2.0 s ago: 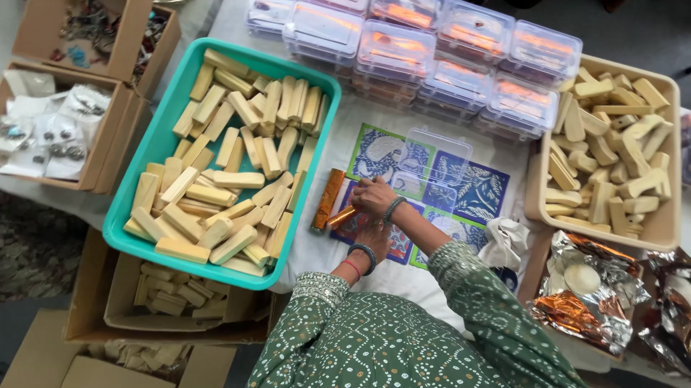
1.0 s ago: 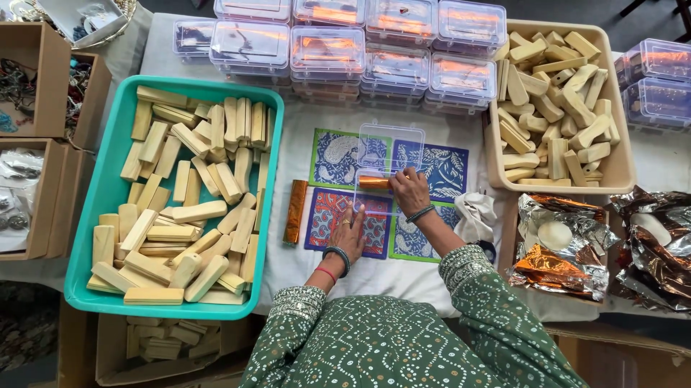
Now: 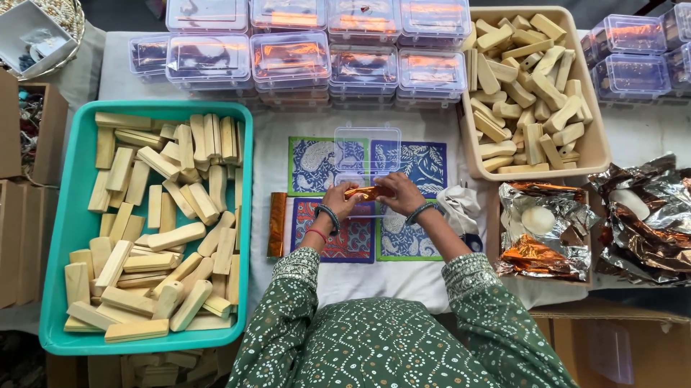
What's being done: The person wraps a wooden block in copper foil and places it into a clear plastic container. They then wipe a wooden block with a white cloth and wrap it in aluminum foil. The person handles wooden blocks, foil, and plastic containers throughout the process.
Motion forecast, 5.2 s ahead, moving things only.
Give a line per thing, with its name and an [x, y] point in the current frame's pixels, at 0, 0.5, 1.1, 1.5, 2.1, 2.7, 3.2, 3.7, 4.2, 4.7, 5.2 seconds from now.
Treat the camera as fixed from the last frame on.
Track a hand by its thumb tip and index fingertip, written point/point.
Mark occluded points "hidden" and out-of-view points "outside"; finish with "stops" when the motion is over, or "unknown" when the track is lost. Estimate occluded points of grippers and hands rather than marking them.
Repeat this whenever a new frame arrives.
copper foil-wrapped block: [365, 193] [362, 190] [360, 190] [357, 185] [357, 183] [360, 182] [360, 181] stops
copper foil-wrapped block: [276, 224] [276, 224] [276, 224] [276, 224] [276, 224] [276, 224] [276, 224] [276, 224] [282, 215] [288, 213] [343, 205]
left hand: [360, 194]/[357, 187] [358, 189]/[346, 170] [355, 204]/[356, 176] [347, 198]/[343, 171] [344, 193]/[343, 178] [341, 194]/[340, 179] [341, 193]/[336, 183] [344, 193]/[339, 176] [281, 225]/[266, 215] [296, 224]/[278, 218] [338, 219]/[331, 202]
right hand: [377, 200]/[374, 180] [378, 199]/[373, 181] [372, 197]/[366, 182] [371, 193]/[367, 179] [378, 192]/[377, 182] [381, 191]/[385, 178] [387, 190]/[388, 181] [389, 193]/[389, 184] [392, 193]/[394, 183] [390, 195]/[396, 183] [355, 211]/[347, 185]

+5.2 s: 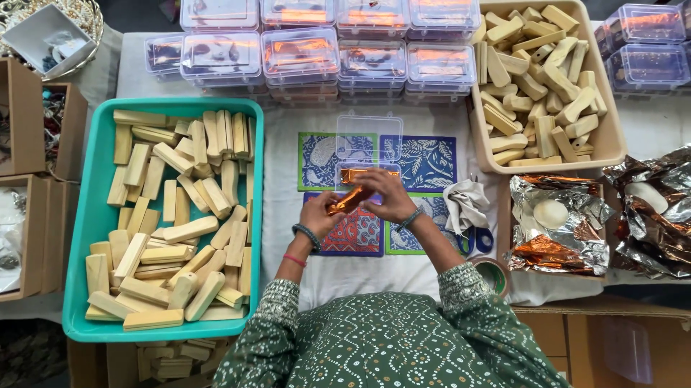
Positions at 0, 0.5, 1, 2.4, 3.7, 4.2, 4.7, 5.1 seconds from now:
copper foil-wrapped block: [349, 202] [365, 192] [367, 193] stops
left hand: [345, 216]/[338, 199] [328, 179]/[321, 167] [354, 198]/[354, 185] [360, 196]/[360, 191] [359, 204]/[358, 194] [348, 198]/[349, 193] [351, 203]/[343, 191] [350, 201]/[342, 189]
right hand: [361, 208]/[354, 182] [376, 200]/[377, 192] [374, 199]/[375, 189] [384, 199]/[380, 190] [382, 201]/[374, 193] [377, 196]/[377, 185] [394, 205]/[396, 194] [389, 205]/[393, 197]

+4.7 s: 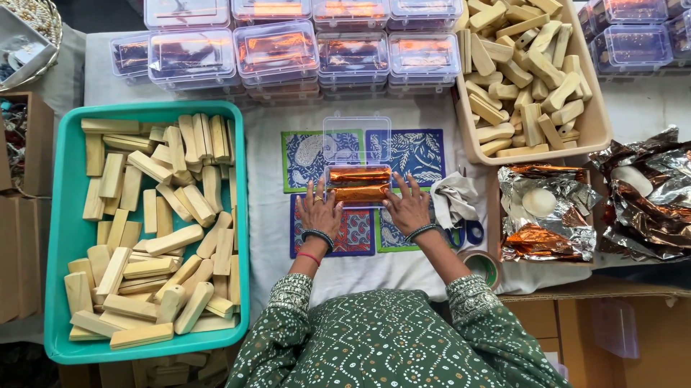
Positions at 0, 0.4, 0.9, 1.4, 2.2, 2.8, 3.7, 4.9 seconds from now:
left hand: [341, 204]/[332, 192] [340, 202]/[331, 190] [339, 201]/[334, 185] [343, 190]/[336, 170] [317, 195]/[316, 185] [331, 197]/[317, 184] [333, 200]/[320, 177] [336, 210]/[332, 191]
right hand: [384, 203]/[385, 192] [379, 204]/[383, 195] [384, 198]/[384, 193] [392, 185]/[387, 172] [405, 139]/[394, 140] [385, 193]/[389, 175] [383, 193]/[398, 171] [382, 192]/[389, 181]

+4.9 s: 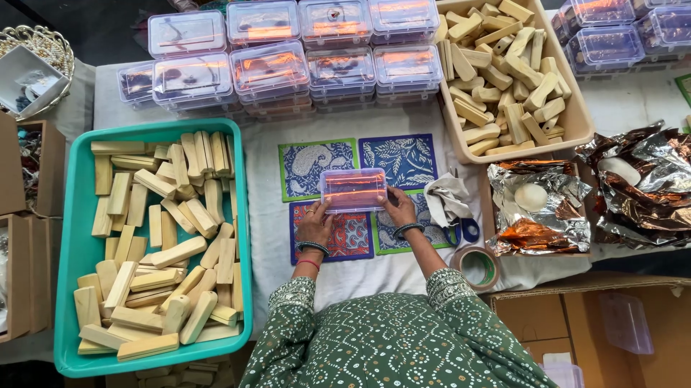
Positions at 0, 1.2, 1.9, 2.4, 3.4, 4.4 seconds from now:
copper foil-wrapped block: [354, 182] [356, 182] [360, 169] [360, 70] [340, 42] [337, 59]
copper foil-wrapped block: [354, 200] [356, 200] [360, 188] [359, 90] [342, 59] [339, 75]
clear plastic box with hinged lid: [354, 191] [356, 192] [358, 179] [358, 78] [340, 51] [338, 67]
left hand: [333, 216]/[329, 198] [325, 205]/[313, 196] [322, 200]/[317, 194] [328, 219]/[314, 203] [331, 218]/[315, 202] [330, 224]/[315, 207]
right hand: [377, 196]/[384, 186] [384, 201]/[388, 190] [394, 189]/[393, 192] [399, 96]/[398, 101] [383, 67]/[384, 69] [391, 243]/[389, 231]

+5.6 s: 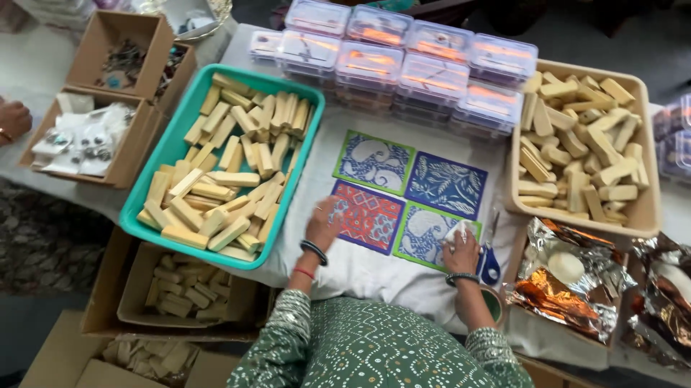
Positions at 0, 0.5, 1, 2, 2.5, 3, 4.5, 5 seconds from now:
white cloth: [461, 233] [465, 236] [469, 243] [388, 195] [421, 167] [395, 193] [400, 174] [418, 181]
pale wooden block: [235, 180] [246, 184] [253, 187] [391, 187] [402, 199] [395, 185] [396, 197] [394, 212]
left hand: [340, 215]/[335, 199] [248, 185]/[248, 175] [257, 192]/[252, 179] [382, 182]/[397, 184] [394, 186]/[408, 191] [389, 184]/[395, 177] [397, 190]/[397, 191] [383, 186]/[403, 186]
right hand: [445, 245]/[454, 231] [452, 244]/[462, 234] [461, 252]/[467, 242] [386, 214]/[388, 194] [413, 176]/[415, 164] [387, 214]/[385, 198] [400, 170]/[398, 172] [401, 198]/[409, 183]

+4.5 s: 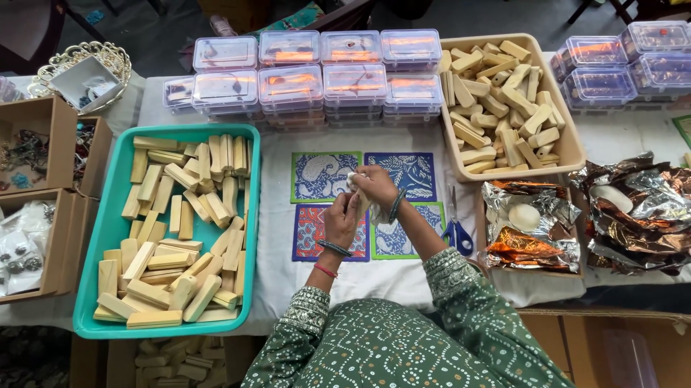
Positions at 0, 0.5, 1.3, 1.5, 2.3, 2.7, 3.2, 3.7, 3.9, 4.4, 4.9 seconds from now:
white cloth: [354, 181] [372, 186] [353, 190] [362, 189] [377, 218] [357, 195] [353, 195] [383, 190] [386, 178] [368, 201] [394, 220]
pale wooden block: [357, 204] [361, 217] [355, 221] [359, 220] [362, 202] [358, 183] [361, 186] [364, 195] [374, 206] [360, 191] [368, 198]
left hand: [357, 197]/[358, 198] [343, 196]/[361, 190] [331, 197]/[345, 192] [348, 199]/[359, 192] [342, 199]/[338, 194] [349, 199]/[359, 198] [358, 211]/[352, 200] [359, 203]/[361, 201] [359, 201]/[376, 211] [340, 196]/[359, 190] [353, 197]/[352, 189]
right hand: [354, 176]/[353, 178] [363, 204]/[366, 187] [349, 200]/[348, 187] [356, 197]/[355, 191] [387, 195]/[380, 189] [361, 210]/[357, 194] [362, 209]/[351, 193] [386, 180]/[379, 170] [386, 177]/[384, 171] [357, 215]/[365, 194] [392, 192]/[384, 192]

